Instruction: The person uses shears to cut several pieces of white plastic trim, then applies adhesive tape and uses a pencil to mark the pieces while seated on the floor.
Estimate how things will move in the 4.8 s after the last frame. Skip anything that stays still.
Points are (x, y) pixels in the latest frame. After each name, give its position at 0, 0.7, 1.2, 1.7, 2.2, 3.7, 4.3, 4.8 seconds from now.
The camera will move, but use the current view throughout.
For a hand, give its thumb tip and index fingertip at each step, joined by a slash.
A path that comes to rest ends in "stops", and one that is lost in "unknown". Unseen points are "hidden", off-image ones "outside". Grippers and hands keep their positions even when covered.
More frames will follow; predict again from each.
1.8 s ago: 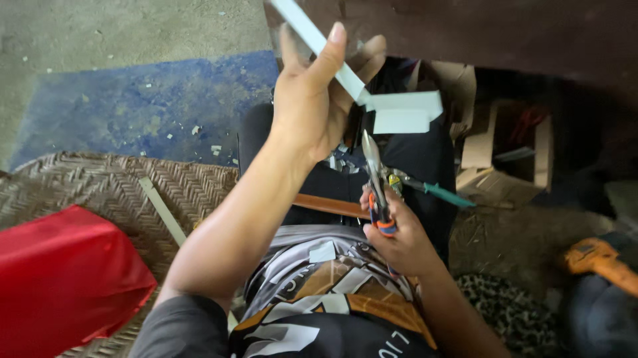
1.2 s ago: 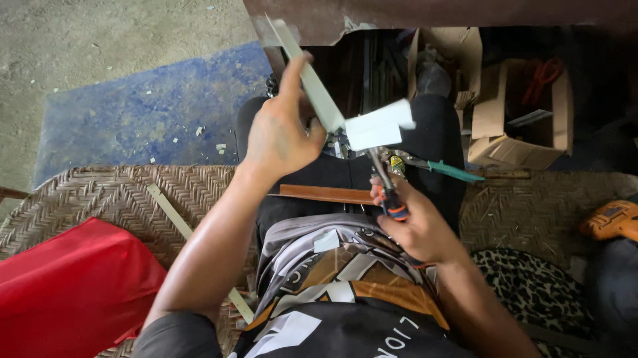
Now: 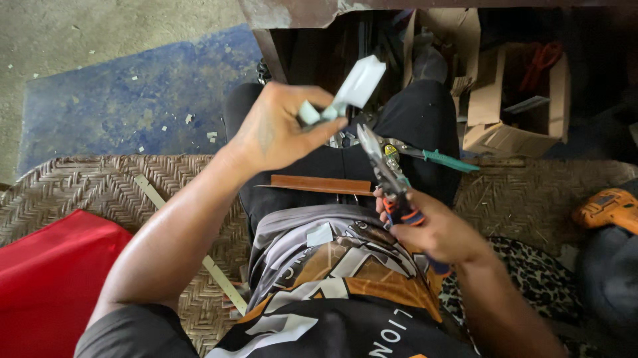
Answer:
white plastic trim piece: (317, 112) (329, 117) (333, 121) (331, 124) (281, 140) (270, 195) stops
white plastic trim piece: hidden hidden hidden hidden hidden (344, 57) (354, 100) (354, 103)
shears with blue and orange handles: (392, 184) (380, 183) (380, 183) (382, 185) (409, 181) (354, 215) (344, 220) (342, 221)
left hand: (342, 127)/(343, 114) (336, 133)/(349, 107) (335, 136)/(348, 115) (338, 141)/(346, 123) (301, 120)/(319, 93) (318, 109)/(337, 58) (329, 132)/(368, 105) (330, 135)/(368, 109)
right hand: (394, 237)/(376, 206) (374, 222)/(363, 190) (378, 213)/(372, 200) (377, 210)/(376, 204) (401, 218)/(395, 199) (347, 242)/(334, 222) (340, 244)/(323, 222) (340, 241)/(328, 227)

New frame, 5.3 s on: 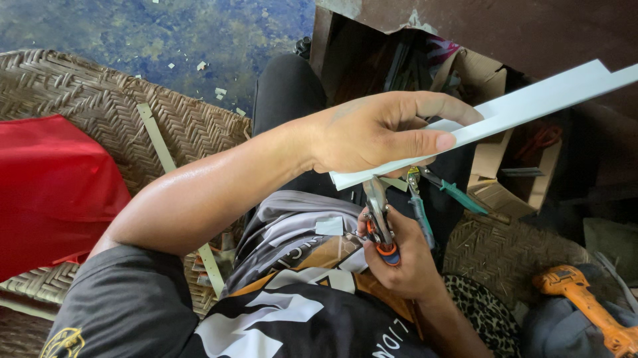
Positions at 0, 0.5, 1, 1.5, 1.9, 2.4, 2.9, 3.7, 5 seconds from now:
white plastic trim piece: (488, 117) (485, 110) (497, 90) (480, 67) (477, 84) (470, 90) (459, 86) (475, 102) (478, 94)
shears with blue and orange handles: (380, 224) (380, 220) (378, 218) (386, 203) (383, 209) (381, 206) stops
left hand: (451, 145)/(481, 129) (447, 140)/(478, 122) (440, 135)/(464, 75) (435, 109)/(464, 50) (440, 124)/(465, 79) (437, 127)/(462, 79) (429, 123)/(454, 74) (412, 124)/(471, 77) (440, 113)/(472, 74)
right hand: (368, 242)/(364, 226) (367, 235)/(370, 231) (370, 239)/(368, 208) (379, 243)/(372, 206) (376, 247)/(365, 210) (372, 240)/(363, 209) (372, 227)/(370, 213) (377, 226)/(371, 195) (371, 241)/(362, 198)

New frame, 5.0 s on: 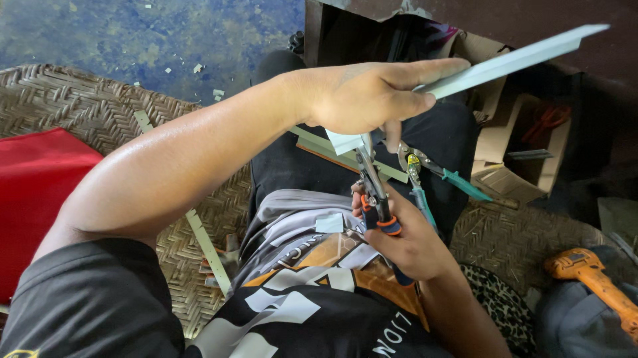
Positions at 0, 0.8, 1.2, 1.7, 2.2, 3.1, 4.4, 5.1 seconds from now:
white plastic trim piece: (467, 79) (462, 82) (458, 77) (389, 20) (394, 31) outside (403, 3) (363, 31)
shears with blue and orange handles: (375, 194) (372, 191) (367, 188) (401, 192) (393, 191) (393, 189) (394, 184) (423, 193)
left hand: (427, 100)/(460, 58) (420, 106)/(457, 67) (416, 102)/(449, 59) outside outside outside (429, 15)/(420, 4) outside
right hand: (366, 234)/(356, 192) (360, 226)/(355, 199) (351, 213)/(356, 200) (370, 225)/(372, 196) (368, 230)/(369, 194) (372, 222)/(373, 219) (373, 214)/(373, 210) (404, 233)/(410, 190)

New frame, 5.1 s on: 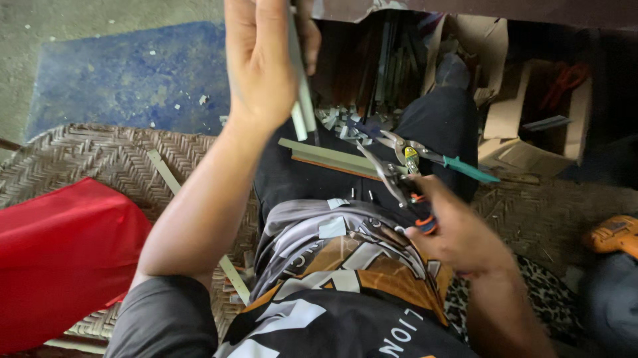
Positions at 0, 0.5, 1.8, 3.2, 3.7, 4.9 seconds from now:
white plastic trim piece: (296, 65) (345, 70) (353, 114) (333, 136) (334, 131) (350, 110)
shears with blue and orange handles: (404, 192) (374, 206) (373, 201) stops
shears with green handles: (418, 156) (418, 156) (532, 129) (416, 185) (413, 183) (408, 167)
left hand: outside/(290, 8) (354, 90)/(333, 67) (388, 131)/(412, 85) (396, 153)/(421, 102) (383, 144)/(412, 90) (367, 128)/(353, 104)
right hand: (403, 233)/(402, 190) (385, 225)/(396, 175) (507, 174)/(485, 137) (399, 194)/(403, 183) (400, 192)/(400, 177) (403, 192)/(405, 159)

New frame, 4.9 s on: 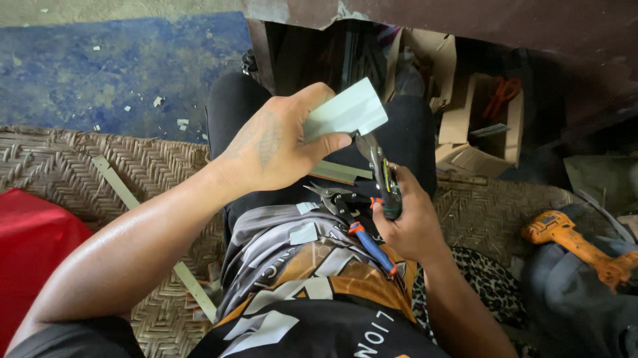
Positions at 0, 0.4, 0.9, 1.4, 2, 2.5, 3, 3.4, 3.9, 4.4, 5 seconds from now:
white plastic trim piece: (329, 119) (323, 129) (321, 134) (319, 146) (285, 146) (336, 119) (337, 129) (341, 127) (342, 128) (276, 43) (315, 41)
shears with blue and orange handles: (349, 217) (349, 217) (349, 217) (349, 217) (349, 217) (349, 217) (349, 217) (349, 217) (349, 217) (349, 217) (395, 221)
shears with green handles: (384, 177) (382, 180) (382, 180) (385, 188) (387, 195) (383, 173) (382, 175) (385, 174) (386, 171) (425, 157) (421, 162)
left hand: (346, 140)/(331, 113) (347, 149)/(337, 123) (345, 151)/(339, 123) (331, 163)/(340, 137) (321, 142)/(346, 101) (341, 132)/(359, 108) (346, 138)/(363, 112) (348, 138)/(364, 110) (341, 138)/(358, 110) (257, 65)/(286, 24) (303, 68)/(302, 26)
right hand: (378, 202)/(380, 168) (376, 203)/(377, 182) (375, 197)/(380, 186) (379, 215)/(379, 183) (392, 229)/(367, 212) (374, 204)/(388, 161) (376, 209)/(378, 177) (379, 202)/(380, 177) (377, 192)/(383, 174) (399, 184)/(434, 145) (408, 254)/(396, 200)

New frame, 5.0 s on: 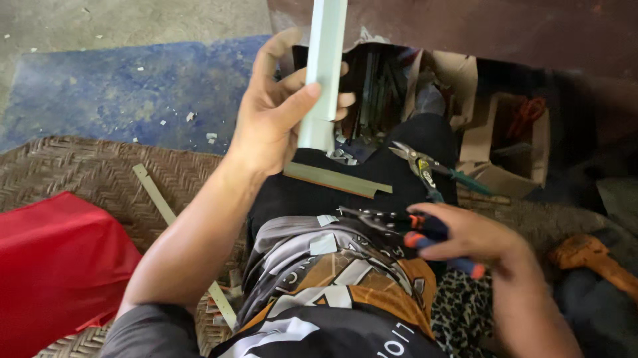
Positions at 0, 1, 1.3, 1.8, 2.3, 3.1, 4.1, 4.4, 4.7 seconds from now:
white plastic trim piece: (324, 65) (317, 39) (322, 45) (328, 49) (328, 48) (327, 50) (375, 50) (225, 49) (226, 48)
shears with blue and orange handles: (404, 227) (351, 199) (352, 198) (353, 201) (352, 202) (352, 203) (362, 210) (369, 173) (388, 146)
left hand: (314, 88)/(312, 53) (316, 52)/outside (320, 64)/outside (323, 74)/(305, 6) (327, 83)/(303, 12) (324, 87)/(311, 20) (329, 108)/(334, 51) (247, 68)/(215, 34) (241, 79)/(202, 43)
right hand: (421, 262)/(410, 210) (343, 240)/(331, 200) (341, 240)/(331, 201) (340, 239)/(336, 216) (337, 231)/(338, 222) (334, 226)/(339, 218) (362, 249)/(343, 231) (374, 192)/(386, 159) (390, 173)/(404, 140)

